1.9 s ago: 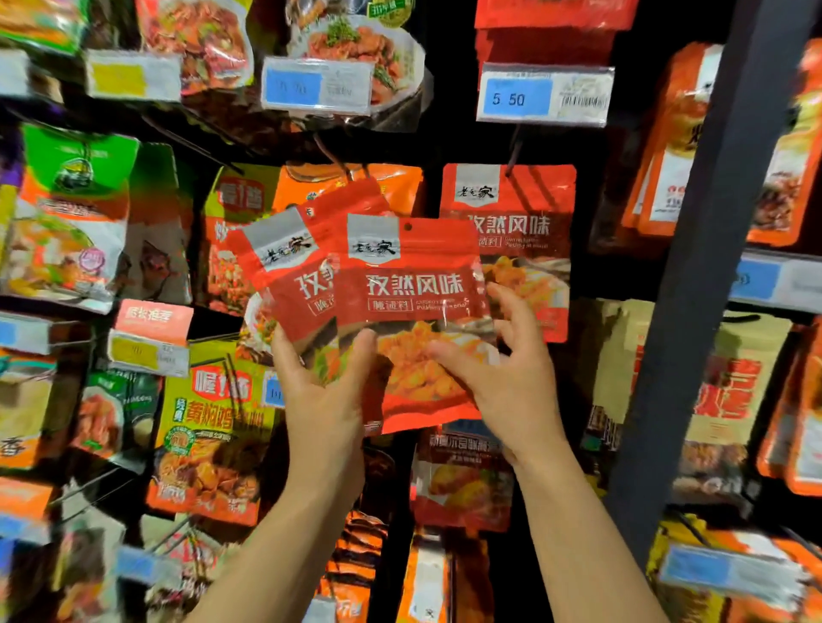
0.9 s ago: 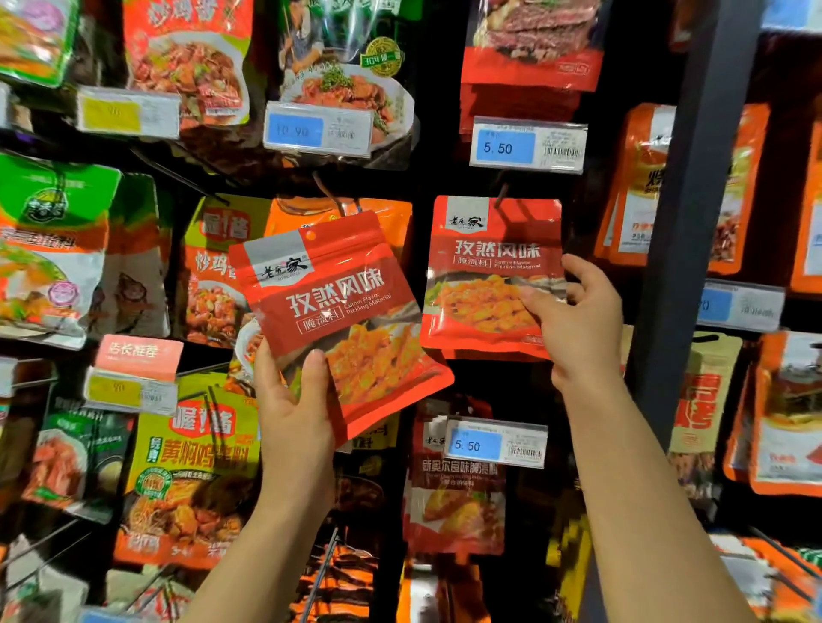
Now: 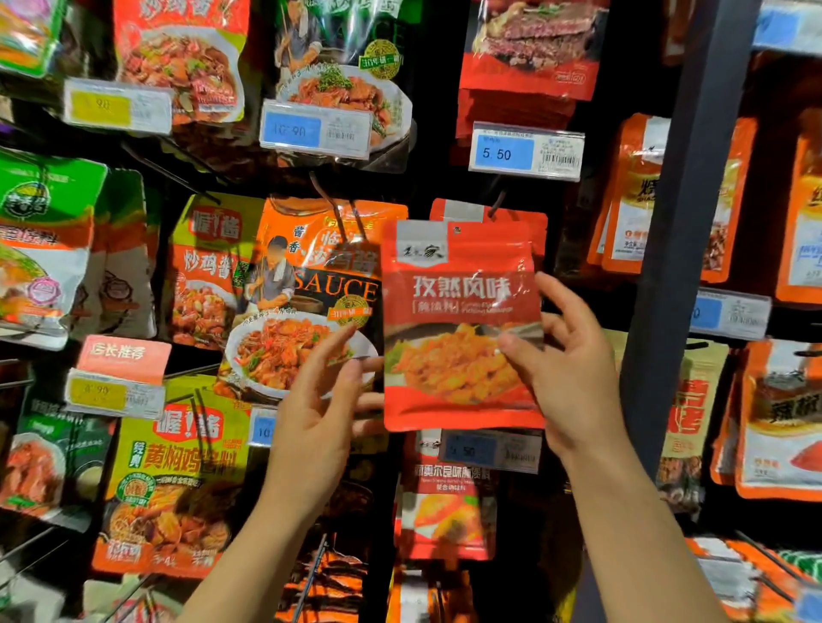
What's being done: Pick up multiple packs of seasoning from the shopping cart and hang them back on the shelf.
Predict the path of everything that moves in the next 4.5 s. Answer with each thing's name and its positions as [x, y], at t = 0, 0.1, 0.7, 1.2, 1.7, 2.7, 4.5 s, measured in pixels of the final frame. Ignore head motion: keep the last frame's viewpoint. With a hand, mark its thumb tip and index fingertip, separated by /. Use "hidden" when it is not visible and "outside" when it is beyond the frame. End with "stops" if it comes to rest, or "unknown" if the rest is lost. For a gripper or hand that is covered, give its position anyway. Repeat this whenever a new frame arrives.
red cumin seasoning pack: [464, 325] [476, 306] [493, 271] [487, 295] [491, 276] [485, 280] hidden
left hand: [362, 362]/[361, 322] [333, 376]/[335, 342] [340, 420]/[336, 374] [339, 420]/[334, 374] [339, 420]/[333, 372] [341, 419]/[337, 375] outside
right hand: [495, 335]/[534, 271] [511, 316]/[549, 255] [524, 281]/[566, 241] [520, 298]/[552, 256] [526, 285]/[559, 252] [507, 319]/[548, 277] outside

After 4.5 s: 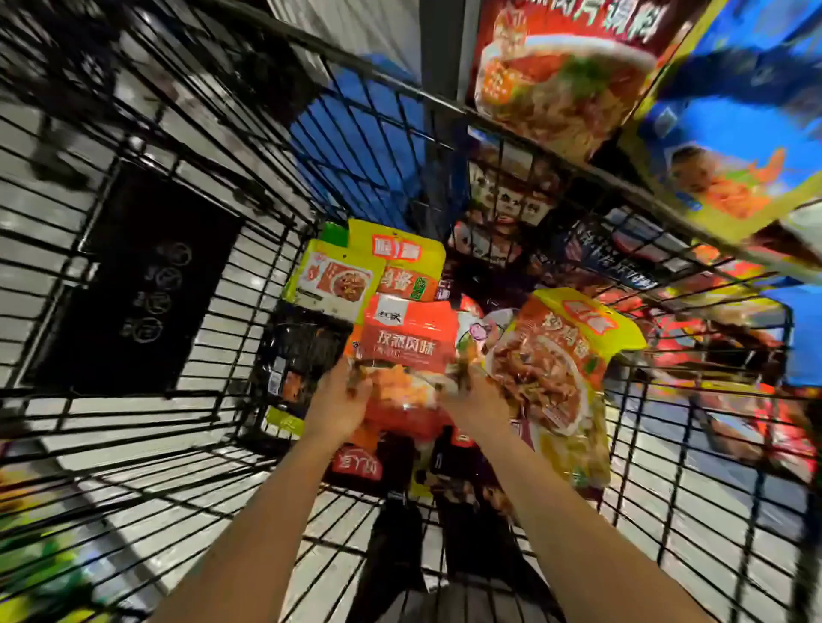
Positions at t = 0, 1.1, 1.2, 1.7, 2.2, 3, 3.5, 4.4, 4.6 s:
red cumin seasoning pack: [405, 364] [428, 388] [425, 387] [568, 568] hidden hidden hidden hidden hidden
left hand: [375, 380]/[353, 361] [415, 394]/[389, 353] [415, 394]/[382, 350] outside/[479, 387] unknown
right hand: [439, 384]/[444, 378] [430, 424]/[451, 408] [423, 416]/[454, 401] [540, 601]/[653, 490] unknown

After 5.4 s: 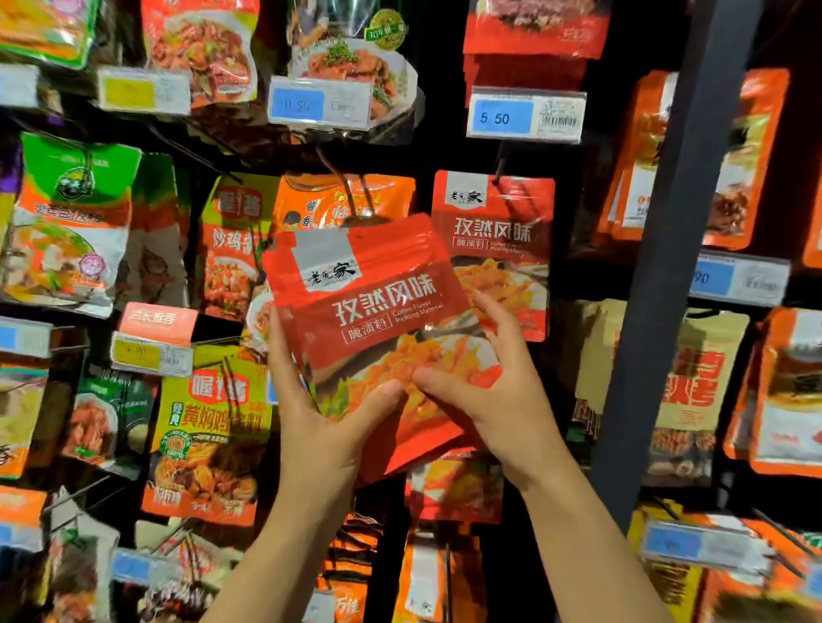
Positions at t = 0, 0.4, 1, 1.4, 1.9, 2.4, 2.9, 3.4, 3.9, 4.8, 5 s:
red cumin seasoning pack: [389, 344] [444, 345] [499, 236] [506, 242] [502, 252] [486, 255] [501, 234] hidden hidden hidden hidden
red cumin seasoning pack: hidden [350, 343] [348, 351] [352, 346] [349, 349] [349, 354] [421, 326] [489, 246] [492, 235] [487, 250] [478, 249]
red cumin seasoning pack: hidden hidden hidden hidden hidden [236, 309] [314, 304] [333, 328] [335, 331] [335, 335] [342, 333]
left hand: [413, 391]/[290, 292] [360, 360]/[302, 308] [286, 348]/[226, 295] [286, 342]/[226, 286] [288, 347]/[233, 290] [289, 351]/[225, 297] [334, 332]/[277, 284] [291, 337]/[225, 292] [297, 337]/[222, 293] [294, 344]/[219, 298] [299, 346]/[226, 298]
right hand: [405, 373]/[466, 287] [457, 370]/[505, 314] [516, 259]/[565, 225] [525, 258]/[580, 220] [524, 252]/[578, 219] [498, 305]/[550, 258] [455, 354]/[483, 307] [518, 270]/[561, 233] [528, 256]/[567, 218] [509, 273]/[553, 232] [448, 272]/[481, 195]

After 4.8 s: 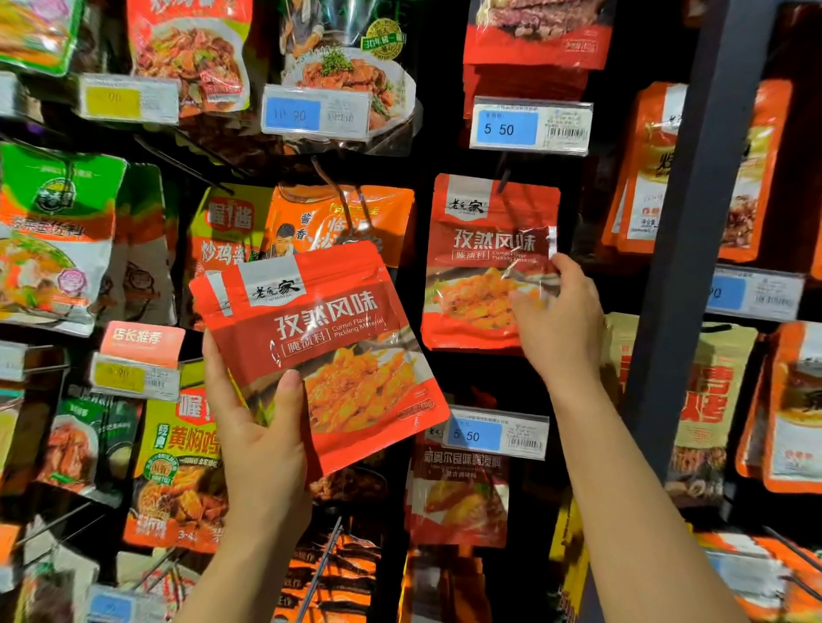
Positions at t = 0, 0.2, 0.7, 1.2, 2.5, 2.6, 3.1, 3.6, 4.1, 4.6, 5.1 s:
red cumin seasoning pack: [489, 263] [482, 264] [482, 267] [501, 245] hidden hidden hidden hidden hidden hidden hidden
red cumin seasoning pack: [334, 357] [341, 355] [344, 352] [417, 334] [485, 268] [485, 269] [514, 253] hidden hidden hidden hidden
red cumin seasoning pack: [212, 306] [219, 300] [221, 299] [302, 322] [328, 352] [339, 353] [411, 323] [492, 254] [492, 262] [485, 262] [487, 268]
left hand: [289, 367]/[208, 319] [294, 368]/[216, 319] [297, 362]/[212, 312] [349, 337]/[262, 295] [297, 363]/[229, 301] [307, 362]/[242, 300] [391, 341]/[318, 273] [337, 402]/[319, 351] [353, 417]/[323, 355] stops
right hand: [513, 287]/[557, 245] [451, 287]/[485, 207] [438, 299]/[461, 238] [455, 360]/[492, 281] [513, 290]/[540, 251] [514, 297]/[548, 251] [431, 377]/[483, 284] [509, 297]/[566, 236] [509, 300]/[566, 243] [477, 296]/[528, 227] [440, 277]/[467, 225]

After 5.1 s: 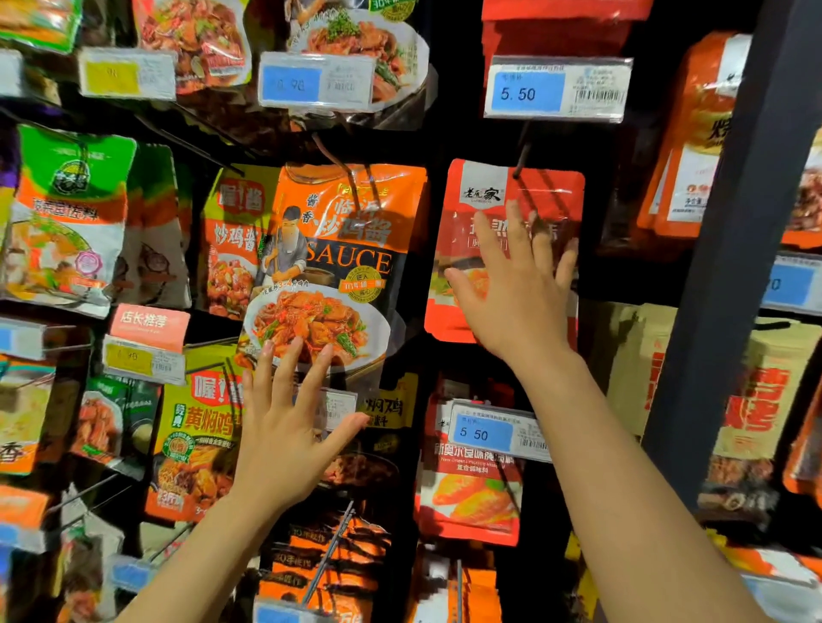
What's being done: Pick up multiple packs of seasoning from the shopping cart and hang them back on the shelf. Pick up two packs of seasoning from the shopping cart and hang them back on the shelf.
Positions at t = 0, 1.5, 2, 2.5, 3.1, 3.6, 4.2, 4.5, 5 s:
left hand: [358, 411]/[328, 344] outside outside outside outside outside outside outside outside

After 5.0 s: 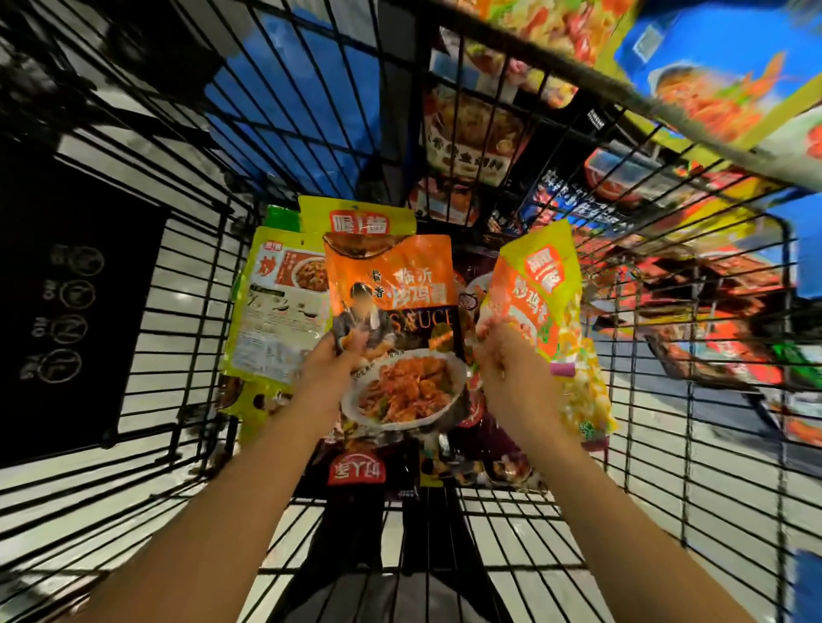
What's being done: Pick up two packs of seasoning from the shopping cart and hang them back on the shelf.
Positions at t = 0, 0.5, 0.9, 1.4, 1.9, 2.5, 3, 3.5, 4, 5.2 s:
orange and black sauce pack: [398, 337] [367, 295] [392, 303] [392, 303] [392, 303] [390, 281] [385, 290] [380, 291] [369, 295] hidden
yellow chicken sauce pack: [533, 308] [441, 335] [464, 333] [468, 330] [464, 332] [456, 332] [450, 331] [464, 332] [497, 357] hidden
left hand: [362, 323]/[366, 320] [401, 333]/[356, 290] [348, 328]/[337, 309] [329, 332]/[295, 299] [262, 308]/[272, 314] [412, 324]/[417, 327] [426, 336]/[385, 310] [454, 346]/[409, 285] [460, 391]/[368, 281] unknown
right hand: [482, 343]/[482, 348] [424, 392]/[430, 353] [426, 377]/[443, 317] [425, 375]/[442, 314] [426, 376]/[440, 315] [533, 309]/[507, 315] [480, 333]/[510, 313] [481, 347]/[510, 315] [541, 395]/[584, 313] unknown

